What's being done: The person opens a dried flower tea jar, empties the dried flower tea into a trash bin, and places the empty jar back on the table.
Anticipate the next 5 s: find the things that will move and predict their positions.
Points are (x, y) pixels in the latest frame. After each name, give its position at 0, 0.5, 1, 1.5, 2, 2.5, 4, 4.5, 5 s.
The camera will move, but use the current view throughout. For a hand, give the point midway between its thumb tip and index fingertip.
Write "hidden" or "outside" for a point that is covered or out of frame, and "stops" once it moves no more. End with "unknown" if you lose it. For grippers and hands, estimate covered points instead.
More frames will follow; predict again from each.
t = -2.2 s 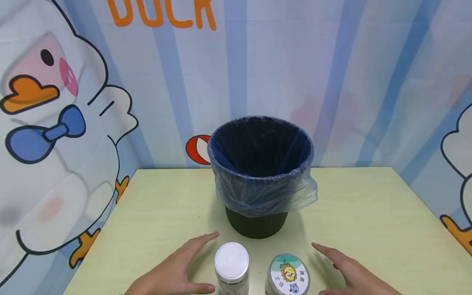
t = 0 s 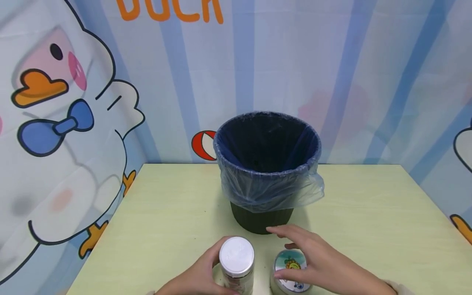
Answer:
clear flower tea jar with floral label: (237, 281) (237, 281) (237, 280) (236, 280) (235, 279) (235, 279) (240, 272) (238, 271) (239, 265)
plain silver-white screw lid: (237, 255) (237, 255) (237, 256) (237, 256) (237, 257) (239, 257) (259, 257) (262, 258) (267, 255)
left hand: (240, 255) (242, 255) (242, 257) (243, 258) (242, 258) (244, 259) (250, 256) stops
right hand: (266, 240) (253, 238) (239, 241) (232, 245) (230, 251) (231, 255) (250, 257) (254, 257) (260, 256)

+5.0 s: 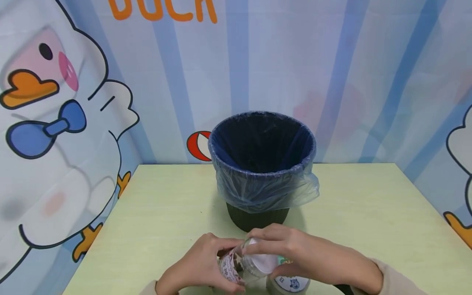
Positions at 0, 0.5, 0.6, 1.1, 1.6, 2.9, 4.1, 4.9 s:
left hand: (247, 257) (247, 255) (247, 255) (245, 255) (237, 265) (242, 260) (239, 258) (237, 255)
right hand: (255, 257) (258, 254) (258, 253) (259, 255) (252, 267) (252, 256) (249, 260) (245, 249)

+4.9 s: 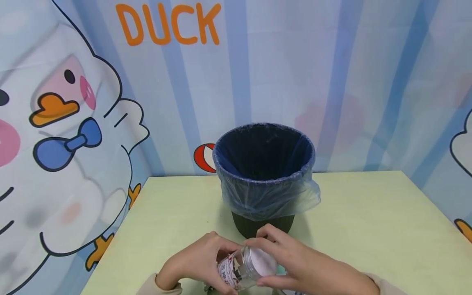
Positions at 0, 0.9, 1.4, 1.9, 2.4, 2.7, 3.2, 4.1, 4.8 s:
right hand: (248, 256) (249, 250) (253, 260) (248, 252) (253, 262) (252, 251) (254, 258) (253, 253) (255, 263)

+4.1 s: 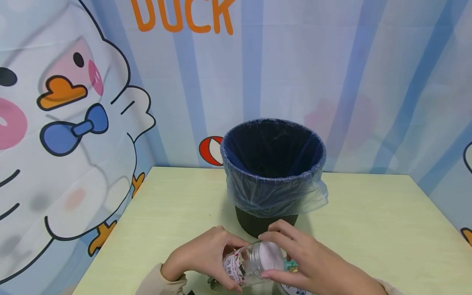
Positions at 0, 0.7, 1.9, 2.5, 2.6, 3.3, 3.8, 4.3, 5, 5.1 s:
plain silver-white screw lid: (270, 259) (270, 257) (271, 260) (271, 263) (272, 264) (271, 260) (272, 260) (277, 257) (296, 250) (299, 249)
right hand: (258, 250) (260, 260) (261, 261) (259, 253) (260, 256) (258, 250) (261, 256) (266, 255) (282, 245) (286, 244)

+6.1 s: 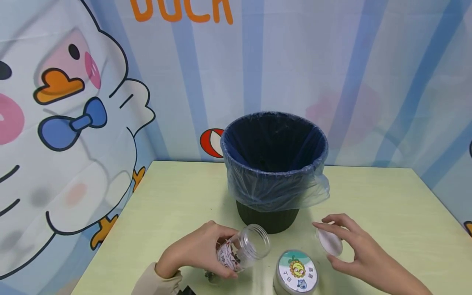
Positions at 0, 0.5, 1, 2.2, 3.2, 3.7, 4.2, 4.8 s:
clear flower tea jar with floral label: (232, 255) (229, 255) (227, 252) (228, 249) (221, 235) (217, 222) (214, 209) (208, 192)
plain silver-white screw lid: (329, 240) (335, 257) (338, 268) stops
left hand: (241, 251) (238, 251) (237, 249) (238, 246) (231, 232) (227, 220) (224, 207) (217, 191)
right hand: (312, 233) (317, 250) (319, 259) (318, 262) (314, 254) (315, 239) (321, 221) (336, 171)

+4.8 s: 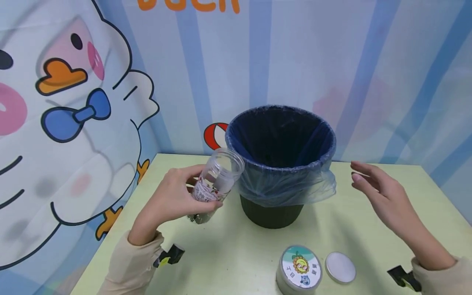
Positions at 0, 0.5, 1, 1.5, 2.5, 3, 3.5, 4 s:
clear flower tea jar with floral label: (210, 187) (207, 173) (204, 158) (206, 144) (214, 123) (220, 118) (226, 116) (231, 115)
left hand: (220, 186) (216, 173) (212, 158) (215, 146) (222, 126) (229, 122) (232, 118) (237, 118)
right hand: (343, 168) (330, 135) (322, 128) stops

